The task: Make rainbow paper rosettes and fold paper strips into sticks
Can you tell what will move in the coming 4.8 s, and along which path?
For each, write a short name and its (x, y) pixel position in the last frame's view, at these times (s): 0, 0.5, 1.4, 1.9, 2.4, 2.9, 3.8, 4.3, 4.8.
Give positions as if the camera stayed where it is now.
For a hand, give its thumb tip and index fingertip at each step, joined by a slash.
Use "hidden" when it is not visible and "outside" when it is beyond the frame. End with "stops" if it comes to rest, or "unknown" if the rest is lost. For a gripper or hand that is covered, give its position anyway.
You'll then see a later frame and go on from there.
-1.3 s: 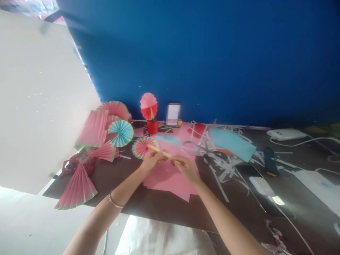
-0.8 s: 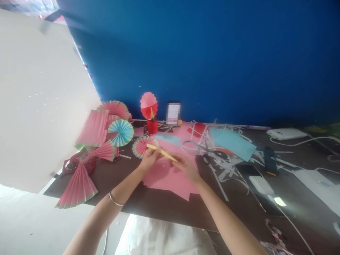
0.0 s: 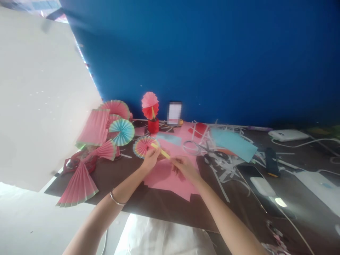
left hand: (160, 148)/(165, 149) (163, 150)/(166, 150) (156, 143)/(159, 144) (161, 147)/(161, 145) (163, 148)/(164, 150) (159, 147)/(160, 149) (163, 152)/(164, 149) (158, 147)/(157, 147) (160, 148)/(158, 148)
right hand: (170, 158)/(173, 166) (170, 158)/(171, 167) (169, 159)/(170, 166) (172, 157)/(173, 163) (174, 156)/(174, 162) (175, 158)/(173, 154) (175, 155)/(174, 155) (178, 155)/(176, 155) (180, 154)/(178, 152)

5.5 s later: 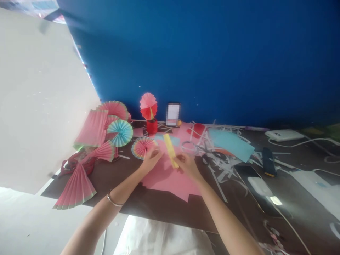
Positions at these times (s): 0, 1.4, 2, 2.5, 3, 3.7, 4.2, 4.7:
yellow folded paper strip: (171, 150) (166, 161) (164, 160) (165, 160) (164, 159) (167, 160) stops
left hand: (163, 153)/(162, 148) (158, 162)/(164, 163) (153, 160)/(159, 161) (157, 158)/(157, 161) unknown
right hand: (173, 157)/(174, 159) (171, 163)/(172, 167) (171, 161)/(171, 165) (172, 160)/(173, 165) (172, 160)/(173, 164) (171, 160)/(173, 162) (174, 160)/(177, 164) (174, 160)/(177, 163)

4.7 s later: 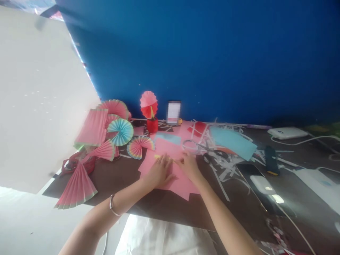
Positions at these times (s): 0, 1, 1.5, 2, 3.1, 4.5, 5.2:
yellow folded paper strip: (169, 159) (169, 159) (168, 158) (168, 158) (165, 148) (168, 153) (166, 154)
left hand: (177, 177)/(171, 158) (177, 174)/(173, 159) (176, 173)/(172, 158) (175, 173)/(172, 159) (156, 145)/(158, 146) (166, 152)/(169, 155) (164, 151)/(165, 156)
right hand: (175, 159)/(178, 162) (180, 158)/(184, 159) (183, 156)/(186, 159) (182, 158)/(186, 160) (177, 155)/(182, 159) (172, 156)/(171, 158) (170, 156)/(170, 156)

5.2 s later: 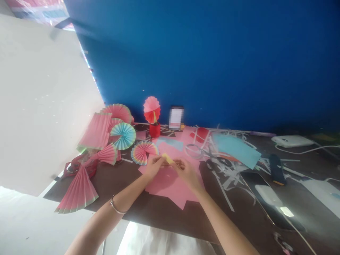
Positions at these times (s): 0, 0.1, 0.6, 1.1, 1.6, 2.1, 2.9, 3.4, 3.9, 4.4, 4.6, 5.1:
yellow folded paper strip: (168, 159) (168, 160) (170, 162) (179, 166) stops
roll of double-sided tape: (192, 152) (192, 152) (192, 152) (192, 152) (192, 152) (200, 158) (191, 181) (188, 182) (192, 186) (207, 196) (208, 198) (206, 201)
left hand: (166, 156)/(167, 161) (166, 155)/(167, 160) (165, 159)/(163, 160) (162, 164)/(163, 164) (162, 169)/(166, 171) (170, 169)/(173, 165) (186, 168)/(191, 172) (181, 170)/(184, 167) (184, 178)/(188, 171) (201, 203)/(208, 198) (206, 208)/(209, 208) (205, 189)/(209, 177)
right hand: (172, 162)/(172, 162) (172, 162)/(172, 162) (176, 164)/(174, 165) (195, 158)/(192, 156) (205, 148)/(203, 149) (216, 154)/(209, 159) (205, 182)/(203, 178) (200, 185)/(199, 182) (206, 188)/(203, 179) (208, 187)/(207, 180) (209, 191)/(207, 181) (208, 197)/(202, 182)

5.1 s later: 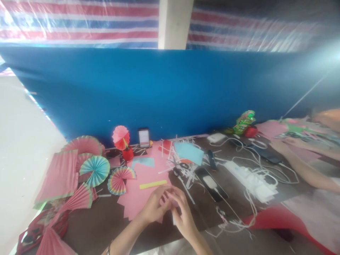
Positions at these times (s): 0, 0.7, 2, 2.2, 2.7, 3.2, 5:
yellow folded paper strip: (153, 184) (153, 184) (156, 186) (156, 186) (159, 176) (174, 176) (157, 186)
roll of double-sided tape: (173, 208) (174, 211) (188, 207) (190, 207) (191, 205) (179, 196) (186, 203)
left hand: (171, 199)/(172, 187) (170, 196)/(171, 198) unknown
right hand: (175, 204)/(169, 194) (174, 202)/(174, 193) (183, 203)/(180, 201) (184, 203)/(181, 200) (184, 201)/(181, 197) (173, 188)/(172, 190) (191, 189)/(191, 193)

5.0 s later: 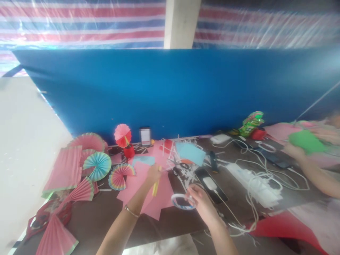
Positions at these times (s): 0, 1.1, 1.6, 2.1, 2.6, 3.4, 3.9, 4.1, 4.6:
yellow folded paper strip: (156, 184) (162, 173) (162, 174) (158, 168) (153, 160) (152, 159) (149, 159) stops
roll of double-sided tape: (183, 202) (163, 191) (164, 189) (163, 189) hidden hidden hidden hidden hidden
left hand: (164, 169)/(163, 168) (162, 172)/(165, 177) (160, 175)/(164, 178) (155, 164)/(155, 173) (146, 154)/(149, 156) (151, 159)/(152, 164) (145, 155)/(147, 157) (143, 154)/(145, 156) (141, 156)/(145, 158)
right hand: (188, 188)/(189, 192) (163, 173)/(165, 178) (162, 173)/(163, 178) (159, 174)/(159, 170) (159, 169)/(152, 167) (160, 169)/(153, 164) (164, 169)/(155, 165) (166, 171)/(157, 164) (167, 173)/(157, 164)

